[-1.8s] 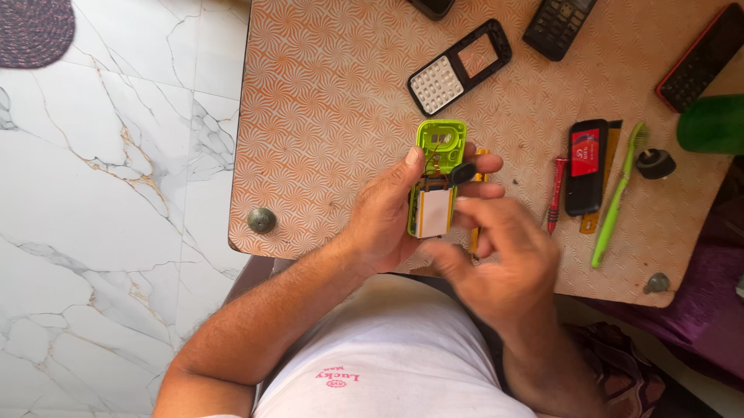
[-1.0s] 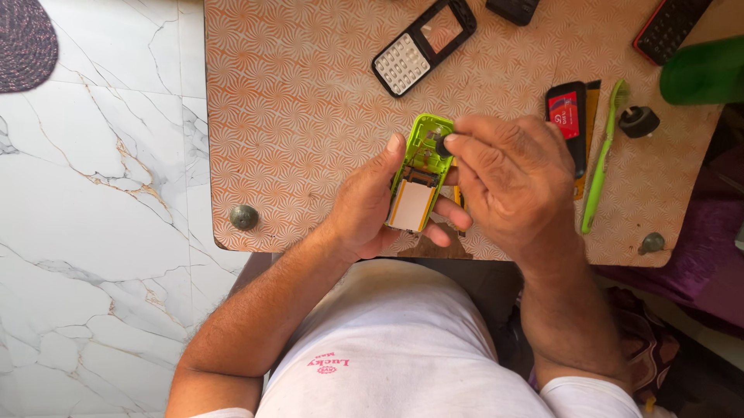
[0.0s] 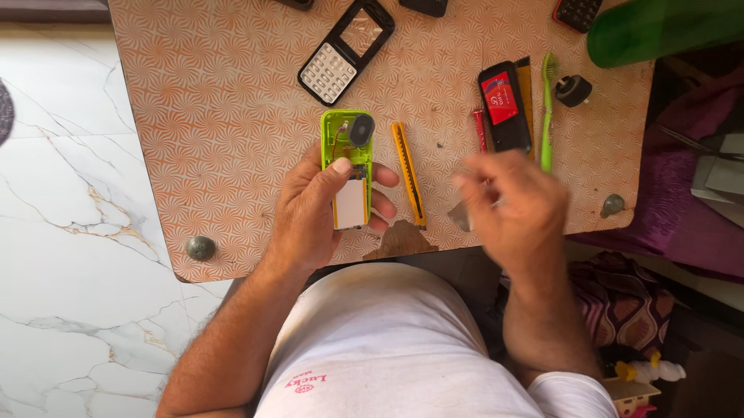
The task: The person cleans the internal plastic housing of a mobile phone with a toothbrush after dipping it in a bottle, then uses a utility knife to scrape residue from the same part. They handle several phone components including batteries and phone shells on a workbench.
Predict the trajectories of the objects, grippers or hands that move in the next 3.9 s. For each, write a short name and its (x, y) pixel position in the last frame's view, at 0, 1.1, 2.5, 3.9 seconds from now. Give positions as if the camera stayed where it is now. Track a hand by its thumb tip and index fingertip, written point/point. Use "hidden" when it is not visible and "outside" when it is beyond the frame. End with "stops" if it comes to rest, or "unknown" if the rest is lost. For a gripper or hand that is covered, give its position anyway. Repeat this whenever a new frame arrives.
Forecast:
lime green phone housing: (348, 170) (352, 162) (345, 191) (345, 191)
green toothbrush: (548, 116) (573, 111) (607, 114) (738, 52)
green plastic bottle: (668, 26) (668, 26) (668, 26) (466, 49)
left hand: (342, 161)/(362, 141) (352, 156)/(334, 134) (412, 203)/(391, 135) (462, 124)/outside
right hand: (458, 171)/(470, 161) (554, 151)/(568, 121) (560, 124)/(558, 117) (645, 132)/(672, 75)

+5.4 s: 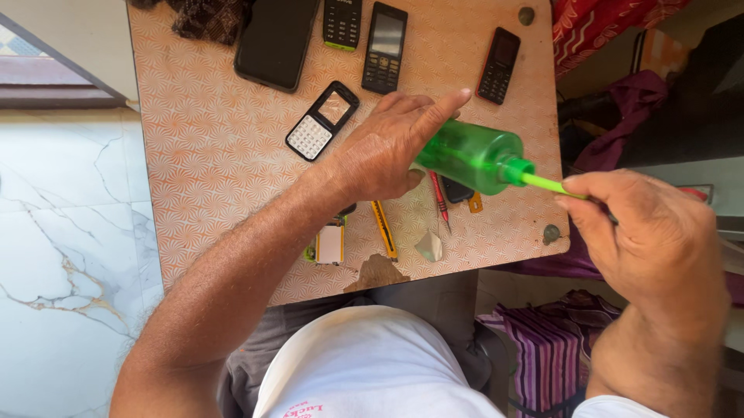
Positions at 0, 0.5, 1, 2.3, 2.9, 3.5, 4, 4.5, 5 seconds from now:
lime green phone housing: (329, 232) (329, 232) (329, 232) (329, 232) (329, 232) (354, 209) (334, 267) (337, 259) (344, 257)
green toothbrush: (529, 179) (492, 176) (497, 174) (559, 205) (558, 180) (496, 205) (443, 276) (453, 293) (403, 273)
green plastic bottle: (471, 156) (470, 171) (471, 167) (475, 102) stops
left hand: (418, 173)/(463, 89) (413, 163)/(461, 90) (415, 163)/(454, 85) (365, 134)/(364, 96) (388, 242)/(332, 186) (371, 236)/(345, 218) (328, 263)/(349, 250) (329, 292)/(353, 236) (328, 292)/(361, 237)
right hand: (561, 198)/(578, 183) (535, 191)/(542, 188) (547, 198)/(554, 194) (632, 248)/(614, 246) (523, 275)/(511, 241) (473, 289)/(461, 254) (456, 338)/(434, 309) (466, 319)/(462, 290) (428, 281)/(415, 270)

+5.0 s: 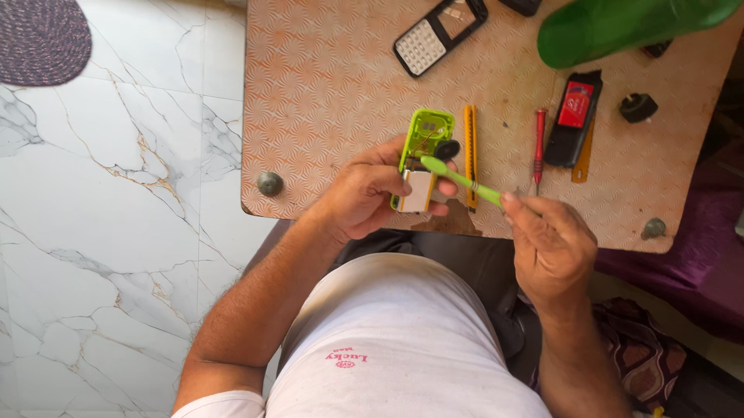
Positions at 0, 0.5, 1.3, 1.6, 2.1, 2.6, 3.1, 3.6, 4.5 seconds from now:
green toothbrush: (482, 192) (481, 188) (468, 188) (469, 189) (491, 193) (487, 195) (492, 196) (485, 235) (488, 198)
left hand: (401, 191)/(447, 145) (400, 183)/(447, 135) (405, 181)/(452, 136) (406, 179)/(452, 139) (406, 183)/(452, 140) (404, 181)/(451, 140) (403, 174)/(449, 133) (399, 167)/(448, 130) (403, 181)/(447, 130)
right hand: (505, 207)/(500, 189) (501, 204)/(502, 186) (492, 210)/(494, 192) (495, 213)/(498, 197) (514, 212)/(517, 201) (509, 215)/(513, 202) (516, 215)/(519, 205) (485, 223)/(493, 210) (512, 225)/(520, 208)

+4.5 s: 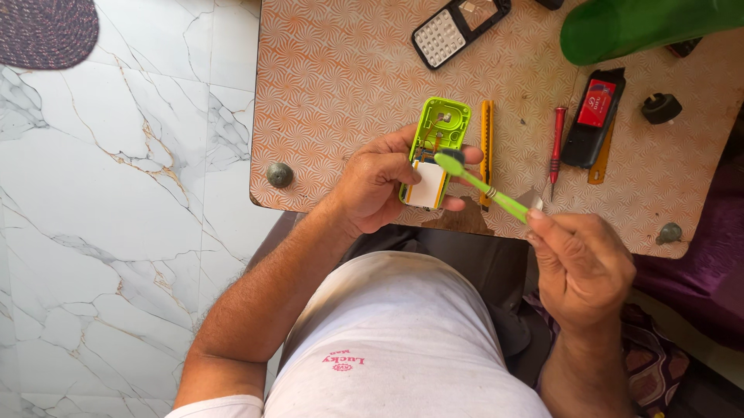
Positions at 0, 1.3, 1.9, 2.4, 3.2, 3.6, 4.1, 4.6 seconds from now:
green toothbrush: (500, 199) (495, 159) (484, 106) (469, 112) (503, 197) (501, 188) (498, 181) (483, 183)
right hand: (524, 228)/(533, 211) (469, 157)/(474, 142) (468, 129)/(469, 118) (460, 127)/(473, 121) (529, 217)/(531, 196) (529, 200)/(519, 182) (524, 197)/(518, 181) (512, 201)/(505, 183)

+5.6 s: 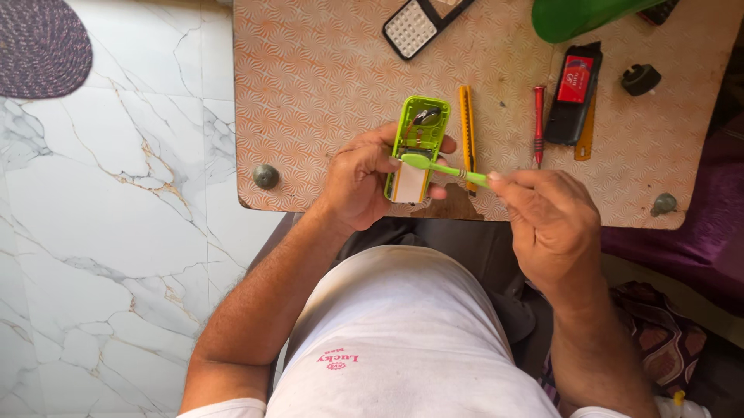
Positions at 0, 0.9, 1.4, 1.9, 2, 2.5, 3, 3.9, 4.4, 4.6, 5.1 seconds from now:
green toothbrush: (472, 176) (485, 174) (484, 170) (487, 171) (476, 172) (518, 178) (492, 180) (479, 175) (475, 170) (473, 167) (475, 162)
right hand: (504, 196)/(497, 179) (513, 186)/(506, 173) (511, 182)/(503, 166) (514, 181)/(507, 171) (512, 188)/(502, 175) (540, 193)/(547, 178) (519, 195)/(514, 185) (515, 189)/(505, 175) (509, 187)/(506, 174) (503, 183)/(500, 169) (499, 177)/(498, 161)

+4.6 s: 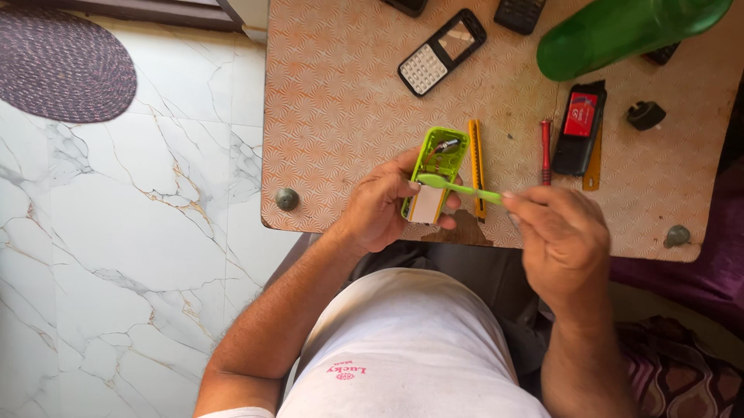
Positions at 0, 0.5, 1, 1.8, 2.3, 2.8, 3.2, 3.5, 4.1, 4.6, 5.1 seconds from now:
green toothbrush: (485, 195) (486, 191) (479, 193) (496, 196) (497, 196) (509, 192) (509, 193) (494, 195) (483, 190) (601, 176) (551, 182)
right hand: (514, 211)/(510, 198) (510, 205)/(509, 191) (506, 207)/(503, 192) (528, 212)/(520, 198) (531, 209)/(520, 195) (533, 206)/(531, 192) (536, 202)/(528, 196) (519, 207)/(515, 195) (506, 203)/(503, 194) (597, 198)/(607, 190) (560, 208)/(572, 196)

